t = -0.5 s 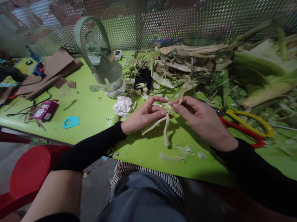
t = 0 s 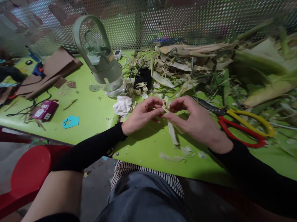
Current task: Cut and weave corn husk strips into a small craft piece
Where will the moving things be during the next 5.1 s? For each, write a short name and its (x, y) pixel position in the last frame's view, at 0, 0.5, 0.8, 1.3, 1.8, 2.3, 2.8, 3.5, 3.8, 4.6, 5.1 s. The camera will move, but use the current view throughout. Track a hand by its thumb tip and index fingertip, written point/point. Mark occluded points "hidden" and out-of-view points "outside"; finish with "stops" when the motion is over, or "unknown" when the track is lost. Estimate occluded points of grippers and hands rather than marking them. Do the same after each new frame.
knotted corn husk strips: (166, 110) (167, 110) (166, 109) (163, 104) (166, 107) (164, 105) (164, 103) (165, 108) (163, 106) (161, 111) (161, 108)
left hand: (167, 110)/(163, 106) (165, 113)/(163, 113) (163, 111)/(158, 112) (162, 105)/(162, 102) (167, 105)/(165, 106) (167, 108)/(160, 100) (165, 104)/(162, 102) (168, 107)/(163, 104) (164, 105)/(163, 101) (163, 108)/(161, 108) (163, 106)/(161, 111)
right hand: (163, 111)/(169, 108) (169, 107)/(168, 112) (166, 109)/(169, 112) (169, 107)/(170, 111) (169, 108)/(167, 106) (163, 111)/(165, 109) (170, 106)/(167, 108) (163, 117)/(163, 119) (166, 112)/(165, 111) (162, 113)/(161, 114) (163, 113)/(161, 113)

